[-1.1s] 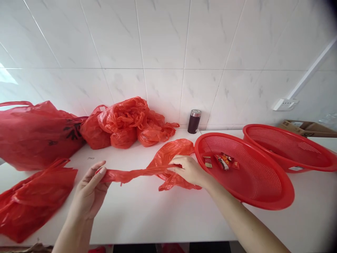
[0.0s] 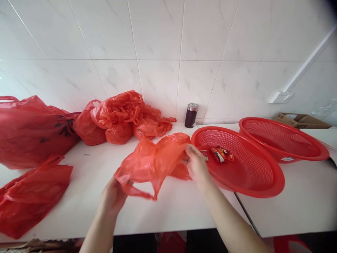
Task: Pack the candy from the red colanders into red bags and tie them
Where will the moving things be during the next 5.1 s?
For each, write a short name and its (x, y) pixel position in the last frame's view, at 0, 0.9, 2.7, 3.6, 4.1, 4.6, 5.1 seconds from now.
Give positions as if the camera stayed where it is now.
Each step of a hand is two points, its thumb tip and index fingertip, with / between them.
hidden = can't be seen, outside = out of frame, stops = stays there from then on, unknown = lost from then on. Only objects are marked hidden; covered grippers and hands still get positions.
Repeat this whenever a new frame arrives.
red plastic bag: (152, 163) (156, 189) (176, 205) (159, 191) (161, 191) (163, 191) (153, 192)
handful of wrapped candies: (220, 154) (220, 154) (219, 141) (175, 184) (174, 186) (173, 187) (167, 188)
dark wrapped candy: hidden hidden (218, 152) (218, 152) (207, 154) (192, 158) hidden
right hand: (182, 148)/(180, 150) (174, 154)/(174, 149) (214, 138)/(214, 136) (180, 180)/(175, 172) unknown

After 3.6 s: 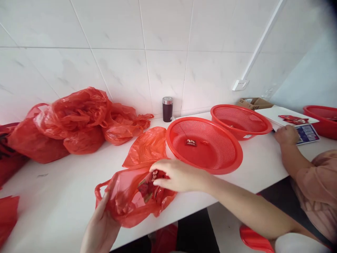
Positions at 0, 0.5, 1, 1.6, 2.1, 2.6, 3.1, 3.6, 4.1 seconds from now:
red plastic bag: (138, 195) (139, 195) (141, 195) (126, 201) (117, 195) (108, 177) (110, 204) (112, 197) (103, 200)
handful of wrapped candies: (151, 186) (151, 186) (152, 187) (141, 193) hidden hidden hidden hidden hidden
dark wrapped candy: (191, 143) (180, 148) (163, 155) hidden hidden hidden hidden hidden hidden

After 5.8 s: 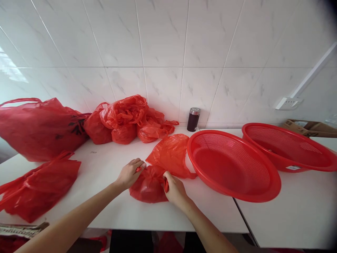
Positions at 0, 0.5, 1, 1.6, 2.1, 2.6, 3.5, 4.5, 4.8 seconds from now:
red plastic bag: (149, 186) (153, 179) (155, 177) (143, 182) (146, 194) hidden hidden (80, 179) (80, 179)
red plastic bag: (171, 153) (171, 153) (171, 153) (171, 153) (171, 153) (171, 153) (171, 153) (153, 161) (154, 165)
red plastic colander: (289, 148) (289, 148) (289, 148) (289, 148) (289, 148) (289, 148) (286, 145) (215, 171) (227, 159)
left hand: (145, 165)/(144, 172) (148, 165)/(145, 169) (148, 167)/(144, 167) (125, 162)/(119, 171) (143, 182)/(146, 178) unknown
right hand: (169, 187)/(165, 183) (177, 182)/(171, 178) (176, 182)/(171, 178) (167, 179)/(172, 190) (178, 174)/(174, 176) (172, 177)/(172, 175) (278, 157)/(285, 159) (253, 195)/(251, 188) (240, 190)/(237, 181)

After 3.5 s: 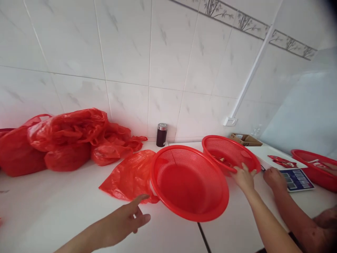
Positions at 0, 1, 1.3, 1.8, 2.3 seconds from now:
red plastic bag: (132, 177) (107, 191) (109, 195) (135, 207) (122, 204)
red plastic colander: (231, 155) (172, 195) (187, 176) stops
left hand: (150, 210)/(148, 196) (126, 218)/(124, 217) (91, 235)/(92, 240) (97, 236)/(98, 241) (75, 248)/outside
right hand: (227, 167)/(232, 167) (205, 216)/(203, 208) (198, 209)/(196, 199) (116, 228)/(110, 229) (150, 217)/(141, 228)

